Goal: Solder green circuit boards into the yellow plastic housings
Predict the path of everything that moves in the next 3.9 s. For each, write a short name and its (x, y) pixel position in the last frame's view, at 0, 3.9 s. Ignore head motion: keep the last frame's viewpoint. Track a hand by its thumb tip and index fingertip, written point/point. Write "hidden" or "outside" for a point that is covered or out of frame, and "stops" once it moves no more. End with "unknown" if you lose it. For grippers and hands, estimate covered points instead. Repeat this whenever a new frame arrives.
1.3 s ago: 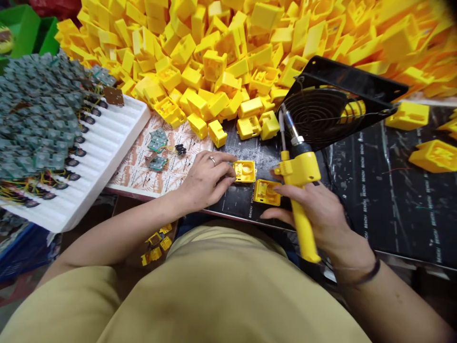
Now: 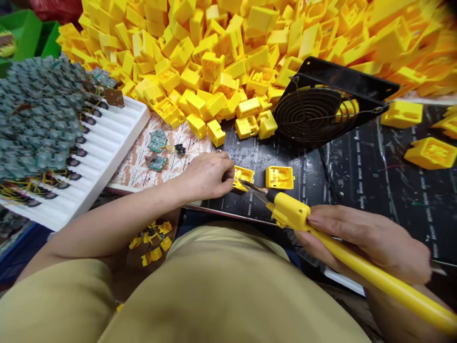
yellow plastic housing: (280, 177) (234, 181)
green circuit board with wires: (156, 163) (211, 183)
left hand: (226, 178)/(227, 180) (219, 184)/(218, 187)

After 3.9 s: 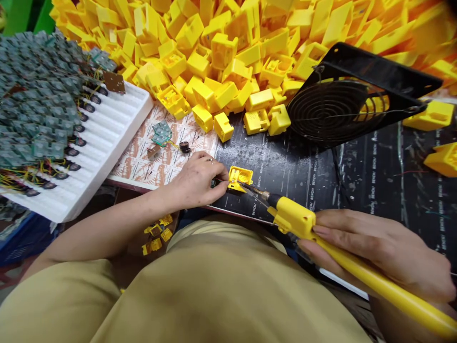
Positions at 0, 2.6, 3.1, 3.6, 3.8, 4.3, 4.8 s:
yellow soldering gun: (296, 219) (316, 210) (346, 197) (273, 123) (251, 100) (268, 145) (287, 158)
yellow plastic housing: (240, 179) (243, 179) (243, 178) (227, 211) (123, 249) hidden hidden
yellow plastic housing: (223, 127) (223, 127) (223, 127) (223, 127) (223, 127) (241, 181) (243, 176)
green circuit board with wires: (153, 152) (153, 152) (153, 152) (153, 152) (153, 152) (174, 162) (197, 173)
left hand: (224, 181)/(222, 184) (228, 170)/(227, 171) (228, 164)/(227, 167) (228, 219)/(243, 203) (165, 205)/(180, 192) (177, 126)/(181, 122) (208, 174)/(216, 171)
right hand: (302, 234)/(308, 234) (308, 225)/(316, 231) (316, 238)/(373, 197) unknown

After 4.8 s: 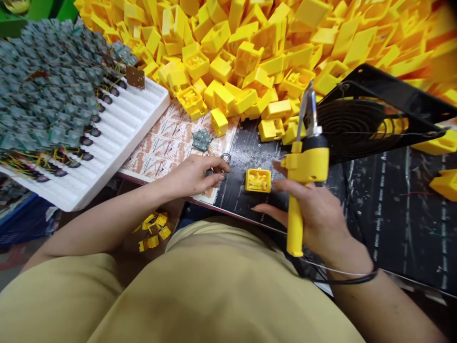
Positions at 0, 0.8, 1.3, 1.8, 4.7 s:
yellow soldering gun: (306, 167) (277, 168) (286, 194) (299, 227) (361, 179)
yellow plastic housing: (258, 181) (252, 191) (242, 186) stops
left hand: (221, 176)/(228, 173) (217, 178)/(220, 178) (230, 174)/(231, 176) (232, 175)/(231, 175) (228, 180)/(224, 182)
right hand: (261, 201)/(271, 180) (246, 197)/(247, 182) unknown

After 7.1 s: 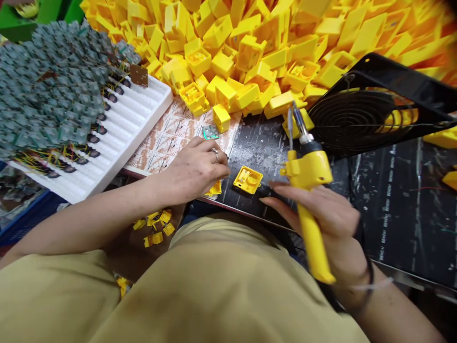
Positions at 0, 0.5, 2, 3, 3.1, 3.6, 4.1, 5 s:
yellow soldering gun: (307, 173) (335, 219) hidden (323, 168) (335, 176) (294, 161) (301, 175) (315, 203)
left hand: (225, 173)/(225, 175) (241, 168)/(236, 169) (225, 139)/(217, 141) (234, 164)/(241, 170) (237, 166)/(245, 167) (234, 171)/(232, 174) stops
right hand: (267, 202)/(274, 190) (341, 240)/(364, 209) unknown

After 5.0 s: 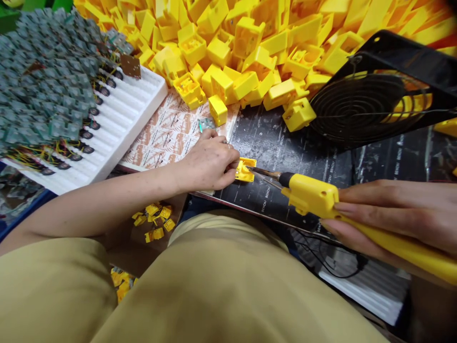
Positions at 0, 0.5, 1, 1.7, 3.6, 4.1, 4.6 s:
yellow soldering gun: (313, 197) (292, 199) (291, 154) (291, 106) hidden (324, 196) (297, 201)
yellow plastic housing: (245, 170) (244, 169) (244, 169) (239, 179) (207, 182) stops
yellow plastic housing: (298, 114) (298, 114) (298, 114) (274, 131) (242, 166) stops
left hand: (231, 169)/(225, 172) (232, 169)/(225, 172) (230, 168)/(224, 171) (236, 188)/(247, 176) (211, 147)/(210, 148) (223, 160)/(226, 162) (226, 165)/(227, 167)
right hand: (322, 215)/(332, 217) (309, 218)/(320, 216) unknown

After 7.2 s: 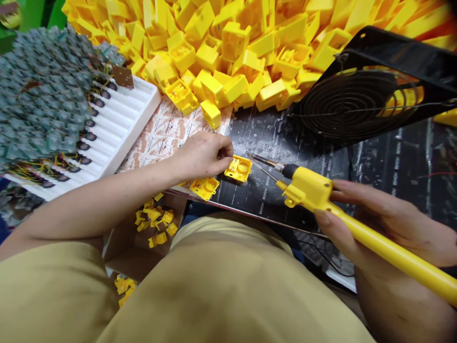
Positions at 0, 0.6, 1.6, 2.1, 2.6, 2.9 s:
yellow soldering gun: (311, 191) (277, 196) hidden hidden (335, 157) (267, 133)
yellow plastic housing: (211, 112) (211, 112) (211, 112) (210, 113) (221, 169) (206, 159)
left hand: (225, 159)/(227, 160) (225, 159)/(227, 160) (228, 189)/(247, 174) (214, 130)/(211, 92) (228, 188)/(251, 143) (212, 169)/(216, 140)
right hand: (310, 204)/(332, 182) (279, 214)/(289, 218) unknown

